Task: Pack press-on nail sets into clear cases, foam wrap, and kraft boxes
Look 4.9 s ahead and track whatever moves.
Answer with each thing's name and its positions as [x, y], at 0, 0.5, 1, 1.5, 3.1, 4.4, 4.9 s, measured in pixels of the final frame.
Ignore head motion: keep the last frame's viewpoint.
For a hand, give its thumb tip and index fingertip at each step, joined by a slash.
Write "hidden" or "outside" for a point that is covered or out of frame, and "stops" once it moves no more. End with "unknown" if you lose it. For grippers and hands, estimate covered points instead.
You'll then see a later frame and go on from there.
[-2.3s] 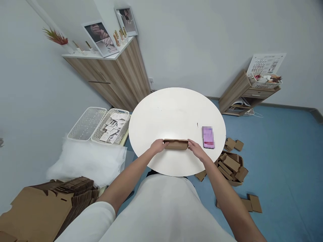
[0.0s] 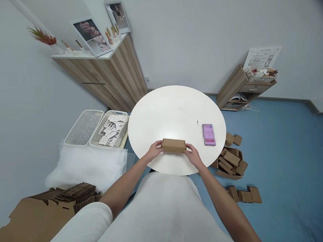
small kraft cardboard box: [174, 146] [168, 153] [168, 156] [167, 156] [287, 172] hidden hidden
left hand: [164, 149]/[164, 143] [160, 156]/[156, 148] [159, 159]/[158, 149] [157, 155]/[159, 149] [273, 169]/[273, 159] [134, 166]/[135, 160] [115, 166]/[117, 161]
right hand: [185, 151]/[185, 145] [177, 162]/[183, 152] [174, 163]/[179, 157] [177, 164]/[180, 156] [290, 189]/[298, 190] [152, 161]/[151, 155] [144, 162]/[141, 157]

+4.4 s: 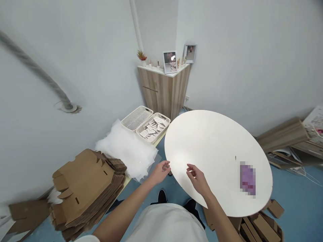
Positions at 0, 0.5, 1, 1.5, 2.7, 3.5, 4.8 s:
white card of dark press-on nails: hidden hidden hidden hidden [147, 131] [154, 133] [172, 147]
left hand: [170, 168]/[170, 163] [155, 159]/[155, 155] [152, 140]/[150, 137] [148, 132]/[147, 128] [147, 131]/[145, 127] [150, 134]/[152, 137] [169, 151]/[171, 143]
right hand: [188, 172]/[187, 166] [177, 169]/[174, 163] [162, 139]/[161, 138] [150, 129]/[150, 128] [150, 129]/[150, 130] [160, 131]/[160, 131] [174, 154]/[176, 145]

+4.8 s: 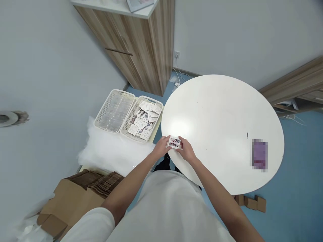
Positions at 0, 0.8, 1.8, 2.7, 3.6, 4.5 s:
white card of dark press-on nails: [175, 143] [174, 139] [173, 132] stops
left hand: [171, 147]/[172, 136] [168, 143]/[170, 133] [168, 144]/[171, 136] [167, 146]/[169, 139] [141, 180]/[142, 170] [109, 156]/[109, 147]
right hand: [178, 149]/[179, 137] [178, 147]/[179, 137] [173, 149]/[174, 141] [176, 153]/[176, 146] [174, 177]/[167, 168] [127, 148]/[122, 142]

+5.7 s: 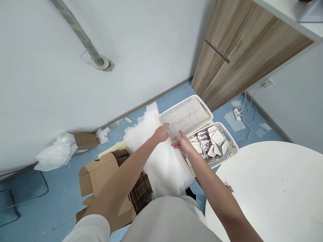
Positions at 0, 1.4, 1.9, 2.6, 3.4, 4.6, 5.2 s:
clear hinged plastic case: [174, 132] [173, 163] outside outside outside outside outside
left hand: [165, 134]/[169, 125] [168, 163]/[166, 149] outside/[180, 227] outside outside outside outside
right hand: [176, 139]/[180, 131] [179, 177]/[183, 162] outside outside outside outside outside

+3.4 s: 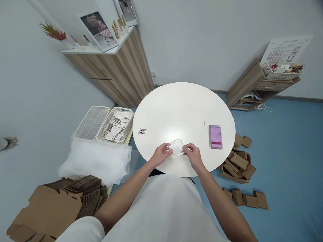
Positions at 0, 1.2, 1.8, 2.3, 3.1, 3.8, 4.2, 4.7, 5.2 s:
clear hinged plastic case: [176, 148] [174, 150] [180, 153] [184, 156] [185, 155] [185, 155] [188, 151] [181, 149] [179, 149]
left hand: [172, 150]/[172, 145] [170, 160]/[173, 142] [174, 163]/[175, 143] [180, 166]/[181, 146] [182, 165]/[181, 146] [179, 161]/[178, 151] [180, 162]/[177, 154] [175, 159]/[172, 154] [174, 158]/[172, 154]
right hand: [184, 147]/[185, 149] [175, 164]/[177, 148] [182, 164]/[183, 152] [187, 168]/[187, 154] [187, 167]/[188, 153] [190, 160]/[189, 150] [195, 147]/[190, 148] [192, 154]/[190, 148] [184, 159]/[184, 152]

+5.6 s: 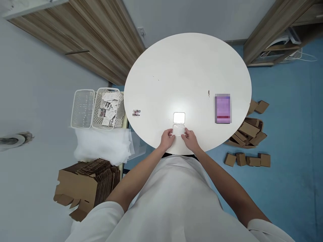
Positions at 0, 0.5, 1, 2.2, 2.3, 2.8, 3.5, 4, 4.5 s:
white card of dark press-on nails: [136, 113] [136, 113] [136, 113] [136, 114] [136, 114] [135, 114] [152, 126] [176, 132] [179, 129]
left hand: [174, 136]/[172, 130] [174, 137]/[172, 129] [145, 133]/[146, 129] [134, 118]/[135, 110] [134, 118]/[135, 110] [134, 119]/[134, 110] [149, 133]/[150, 121] [173, 139]/[174, 128] [175, 135]/[176, 124]
right hand: [182, 135]/[183, 129] [183, 134]/[185, 127] [170, 129]/[173, 124] [142, 118]/[142, 109] [142, 118]/[142, 109] [142, 121]/[142, 109] [157, 133]/[158, 121] [181, 139]/[181, 128] [184, 135]/[183, 124]

